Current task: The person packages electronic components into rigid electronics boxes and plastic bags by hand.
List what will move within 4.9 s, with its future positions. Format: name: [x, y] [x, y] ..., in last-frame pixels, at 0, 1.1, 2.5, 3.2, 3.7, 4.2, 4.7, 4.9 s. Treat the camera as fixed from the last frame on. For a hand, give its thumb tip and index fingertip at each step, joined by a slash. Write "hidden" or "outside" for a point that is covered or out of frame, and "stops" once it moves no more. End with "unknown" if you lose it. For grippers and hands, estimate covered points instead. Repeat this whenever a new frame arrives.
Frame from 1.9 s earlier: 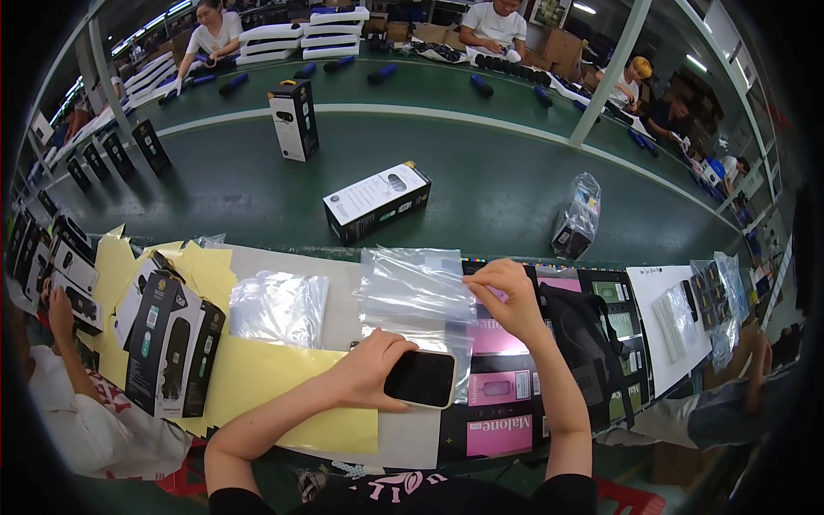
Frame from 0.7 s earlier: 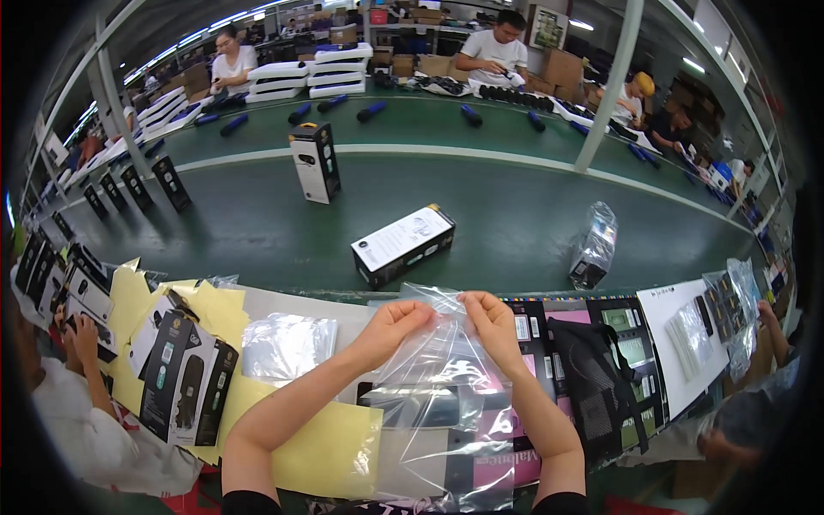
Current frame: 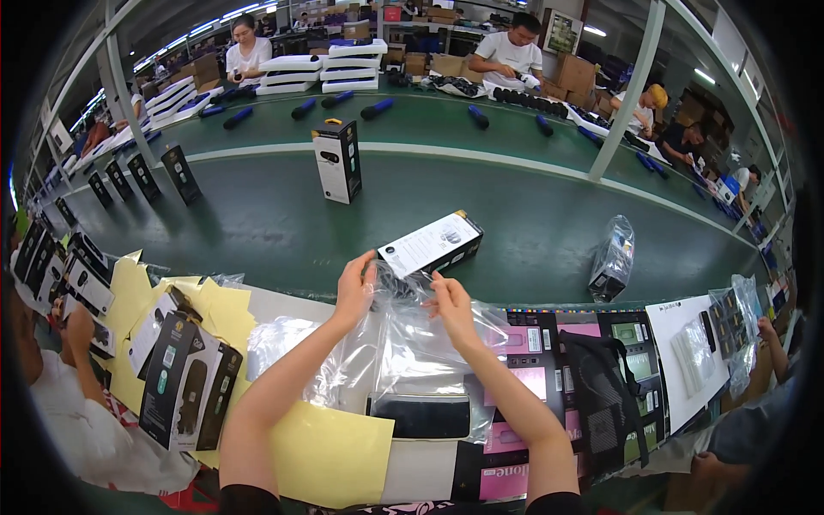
clear plastic bag: [412, 341] [403, 252] [575, 255] [603, 249] stops
black and white product box: [430, 247] [426, 247] [575, 257] [601, 254] stops
black and white product box: [337, 160] [337, 160] [337, 160] [292, 185] [121, 304] [138, 328] [145, 323] [145, 323]
left hand: [373, 264]/[376, 257] [400, 218]/[413, 220] [342, 420]/[340, 415] [347, 407]/[351, 404] [353, 405]/[357, 400] [345, 403]/[346, 399] [334, 406]/[335, 401] [318, 389]/[318, 384]
right hand: [438, 282]/[428, 286] [458, 225]/[449, 231] [542, 230]/[578, 200] [364, 144]/[378, 112] [169, 235]/[183, 246] [166, 262]/[183, 290] [293, 311]/[293, 301] [382, 388]/[382, 376]

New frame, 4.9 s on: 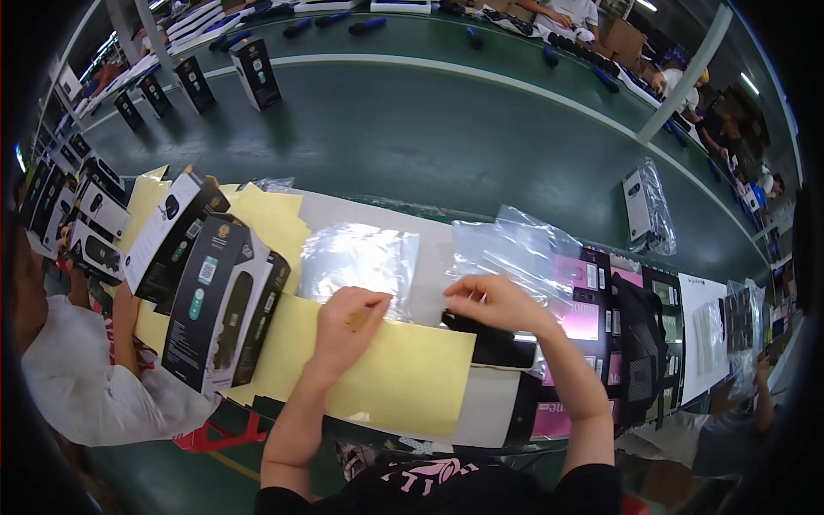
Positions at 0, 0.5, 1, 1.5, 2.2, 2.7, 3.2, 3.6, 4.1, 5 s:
yellow sticker sheet: [380, 371] [423, 336] [459, 329] [378, 347] [388, 348] [385, 347] [387, 349] [385, 346] [389, 345] [364, 300]
left hand: [383, 304]/[384, 298] [428, 308]/[426, 291] [450, 305]/[449, 296] [339, 312]/[316, 282] [371, 328]/[347, 291] unknown
right hand: [452, 306]/[449, 294] [508, 251]/[499, 242] [523, 239]/[510, 224] [392, 285]/[390, 271] [380, 300]/[377, 292] [381, 296]/[375, 284] [381, 301]/[383, 291] [381, 300]/[379, 290] [376, 284]/[383, 281] [356, 291]/[360, 282]

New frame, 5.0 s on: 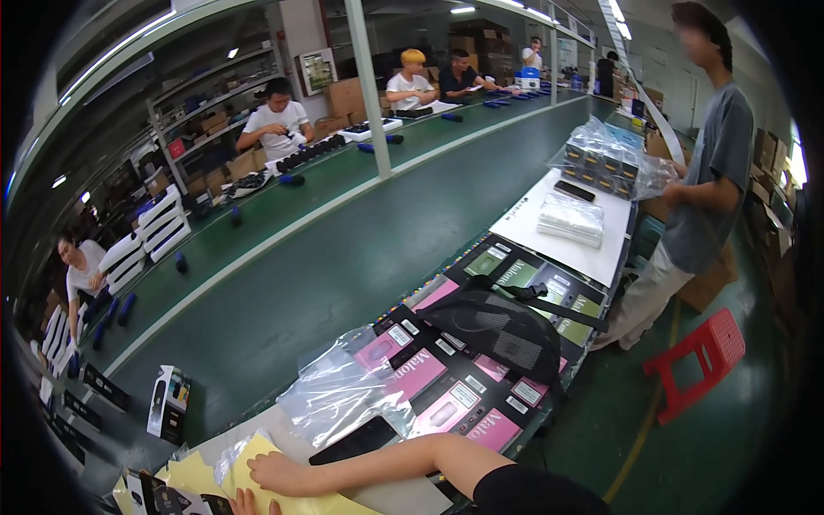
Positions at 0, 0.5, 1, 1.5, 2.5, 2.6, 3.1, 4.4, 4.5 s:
black and white product box: [180, 502] [180, 502] [180, 502] [180, 502] [180, 502] outside [144, 510] outside outside
yellow sticker sheet: [277, 487] [303, 507] [302, 507] [303, 511] stops
left hand: [275, 505]/[247, 492] [286, 499]/[257, 490] [288, 494]/[262, 483] [287, 494]/[260, 484] [218, 501]/[178, 485] [201, 505]/[150, 478] outside/[120, 497] outside outside
right hand: [267, 485]/[265, 478] [274, 482]/[268, 476] [277, 479]/[273, 476] [271, 480]/[273, 477] [264, 466]/[267, 463] [262, 471]/[265, 468] [262, 468]/[265, 465] [139, 491]/[142, 495] [139, 492]/[142, 496]

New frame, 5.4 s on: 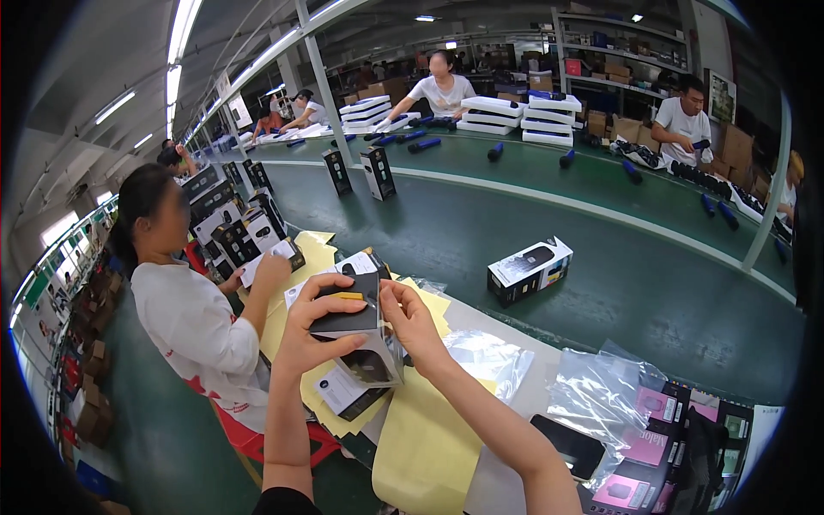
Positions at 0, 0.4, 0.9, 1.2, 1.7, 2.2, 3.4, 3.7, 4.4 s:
black and white product box: [355, 324] [354, 326] [328, 352] [345, 340] [352, 334] stops
yellow sticker sheet: [431, 440] [430, 440] [442, 435] [451, 424] [466, 417] [471, 404] stops
clear plastic bag: hidden hidden hidden hidden [599, 389] [609, 385] [605, 384] [650, 348] [561, 364]
clear plastic bag: hidden hidden hidden hidden hidden hidden [543, 435] [508, 468] [508, 468]
left hand: [362, 343]/[360, 307] [351, 336]/[351, 301] [363, 322]/[370, 304] [400, 320]/[407, 302] [433, 326]/[441, 303] [495, 414]/[513, 385] [598, 355]/[587, 353] [549, 377]/[543, 338] [572, 322]/[579, 320]
right hand: [381, 288]/[378, 283] [409, 388]/[413, 347] [469, 396]/[480, 355] [480, 371]/[490, 334] [630, 367]/[635, 355] [659, 360]/[661, 361] [684, 334]/[677, 332] [731, 337]/[723, 334] [620, 329]/[610, 332]

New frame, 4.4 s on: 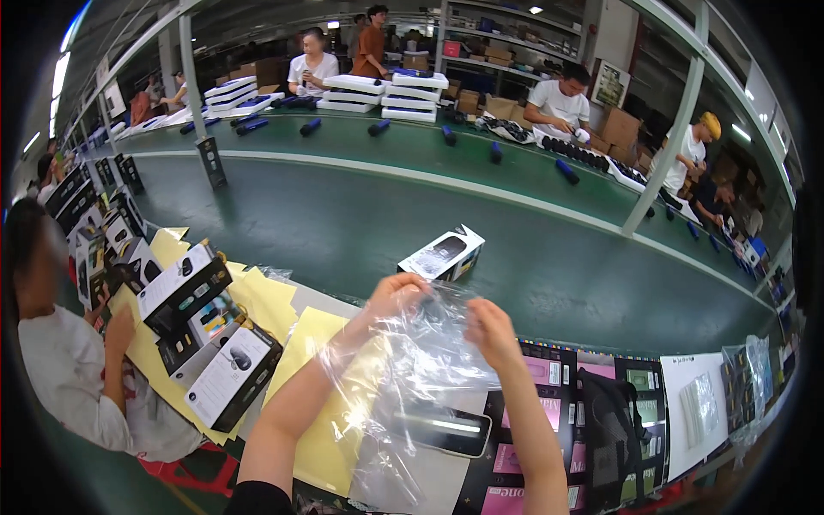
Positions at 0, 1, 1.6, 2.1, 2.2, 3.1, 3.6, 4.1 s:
black and white product box: [442, 257] [455, 265] [447, 330] [467, 329] [476, 332] [602, 311] stops
clear plastic bag: [418, 341] [447, 284] [449, 329] [471, 332] [478, 336] [604, 306] stops
clear plastic bag: hidden [338, 287] [368, 292] [368, 292] [368, 292] [368, 292] [243, 257] [354, 221]
left hand: [420, 297]/[428, 294] [429, 247]/[429, 230] [437, 284]/[438, 286] [431, 256]/[435, 258] [436, 257]/[440, 255] [299, 290]/[281, 259] [265, 280]/[261, 276] [347, 260]/[354, 252]
right hand: [479, 300]/[467, 304] [491, 236]/[479, 240] [479, 288]/[478, 294] [457, 320]/[463, 315] [464, 332]/[463, 321] [514, 312]/[529, 279] [501, 362]/[511, 332] [501, 368]/[509, 346]

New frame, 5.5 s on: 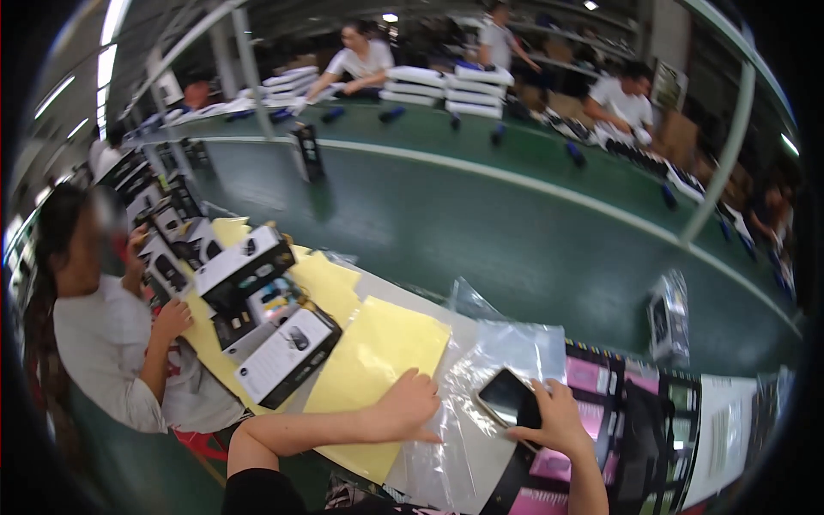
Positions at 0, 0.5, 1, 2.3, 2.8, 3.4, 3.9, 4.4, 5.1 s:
clear plastic bag: [440, 444] [432, 418] [485, 366] [500, 340] [483, 359] [488, 354] [492, 357] [526, 356] [526, 373]
left hand: [436, 432]/[425, 408] [449, 391]/[447, 387] [479, 332]/[472, 344] [452, 309]/[458, 306] [462, 313]/[462, 321] [456, 344]/[468, 354] [462, 385]/[465, 367] [472, 395]/[474, 390] [454, 405]/[458, 384]
right hand: [511, 432]/[538, 381] [520, 392]/[542, 359] [527, 330]/[517, 333] [547, 309]/[542, 297] [472, 347]/[532, 289] [508, 358]/[539, 300] [544, 324]/[539, 329] [606, 310]/[597, 314] [612, 306]/[604, 314]

